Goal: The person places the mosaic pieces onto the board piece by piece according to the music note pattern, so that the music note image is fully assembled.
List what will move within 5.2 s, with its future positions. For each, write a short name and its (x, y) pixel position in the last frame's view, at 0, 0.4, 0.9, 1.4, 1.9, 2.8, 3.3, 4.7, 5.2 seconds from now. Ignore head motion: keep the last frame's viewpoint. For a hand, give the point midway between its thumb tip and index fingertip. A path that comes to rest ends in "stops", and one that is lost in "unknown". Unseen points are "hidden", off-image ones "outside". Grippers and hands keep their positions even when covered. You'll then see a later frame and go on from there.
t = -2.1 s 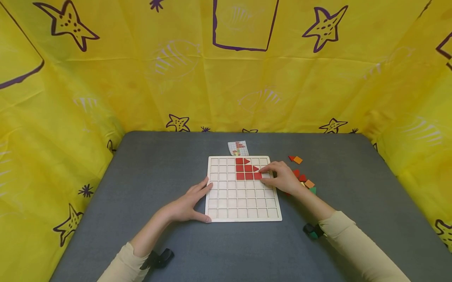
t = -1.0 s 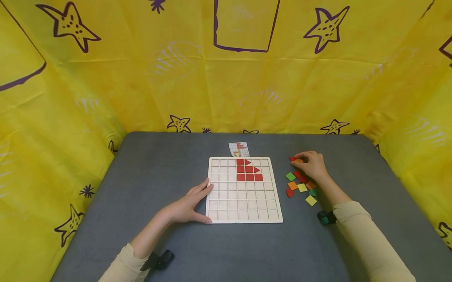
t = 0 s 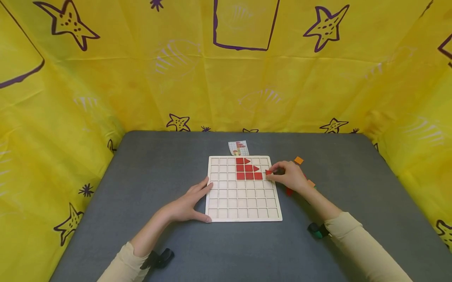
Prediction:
orange square tile: (299, 161) (299, 161) (299, 161) (299, 160) (298, 160) (259, 176) (245, 184) (241, 184) (241, 184)
right hand: (267, 175) (264, 179) (273, 169) (300, 161) (300, 163) (259, 179) (245, 187) (291, 179) (290, 178)

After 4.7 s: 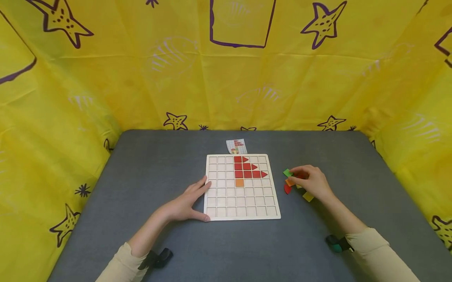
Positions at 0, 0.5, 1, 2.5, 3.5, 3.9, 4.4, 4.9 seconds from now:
light green square tile: (287, 172) (287, 173) (280, 171) (240, 191) stops
orange square tile: (290, 183) (290, 183) hidden hidden (288, 180) (273, 182) (245, 200) (241, 200)
right hand: (289, 177) (289, 176) (279, 174) (257, 185) (290, 183) (275, 186) (246, 204) (242, 203)

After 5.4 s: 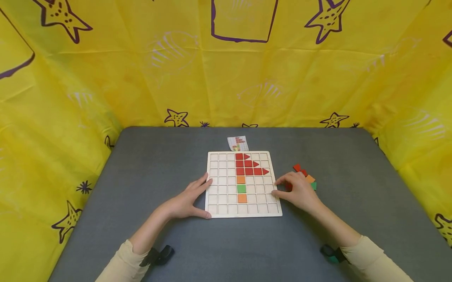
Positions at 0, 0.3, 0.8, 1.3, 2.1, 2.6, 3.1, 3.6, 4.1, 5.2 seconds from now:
red quarter-circle tile: (288, 186) (288, 187) (285, 188) (283, 188) (283, 186) (259, 198) (244, 208) stops
right hand: (272, 191) (288, 190) (286, 189) (286, 189) (280, 189) (256, 200) (240, 211) (241, 210) (262, 192) (300, 182)

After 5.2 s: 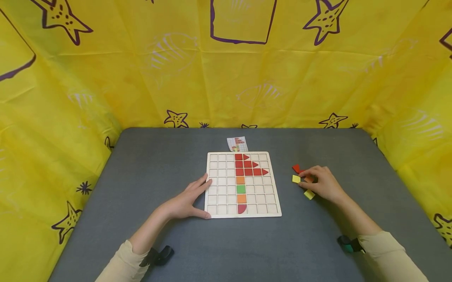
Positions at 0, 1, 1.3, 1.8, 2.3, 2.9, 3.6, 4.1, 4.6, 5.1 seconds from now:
yellow square tile: (296, 179) (236, 197) (232, 198) stops
yellow square tile: (309, 194) (309, 194) (309, 194) (309, 194) (309, 193) (297, 189) (282, 188) (247, 200) (233, 207) (232, 209)
right hand: (299, 182) (237, 200) (232, 201) (241, 198) (299, 197) (298, 193) (285, 192) (247, 204) (233, 211) (235, 206)

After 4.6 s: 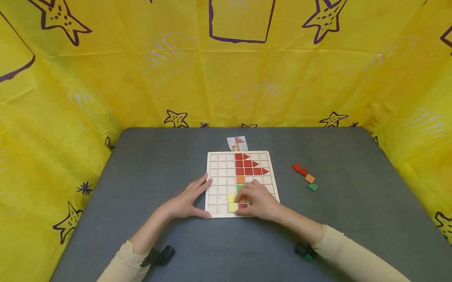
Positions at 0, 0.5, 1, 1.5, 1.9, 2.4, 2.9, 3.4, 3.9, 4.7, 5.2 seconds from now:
orange square tile: (310, 179) (310, 179) (310, 179) (305, 178) (299, 179) (262, 185) (225, 197) stops
dark green quarter-circle tile: (313, 187) (313, 187) (313, 187) (313, 187) (313, 187) (313, 187) (313, 187) (313, 187) (313, 187) (312, 187) (299, 183)
right hand: (233, 211) (235, 206) (293, 179) (306, 181) (302, 182) (262, 188) (226, 201) (223, 198) (266, 182) (310, 190) (298, 183)

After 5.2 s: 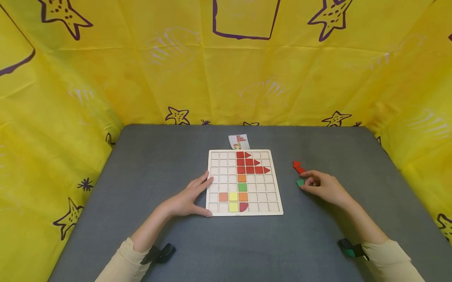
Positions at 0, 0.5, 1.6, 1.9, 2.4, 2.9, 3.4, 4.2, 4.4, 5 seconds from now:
dark green quarter-circle tile: (301, 183) (301, 183) (298, 183) (293, 184) (259, 187) (230, 203) (223, 206) stops
right hand: (300, 182) (303, 173) (296, 185) (292, 186) (257, 190) (228, 206) (222, 211) (231, 197) (247, 185) (298, 173)

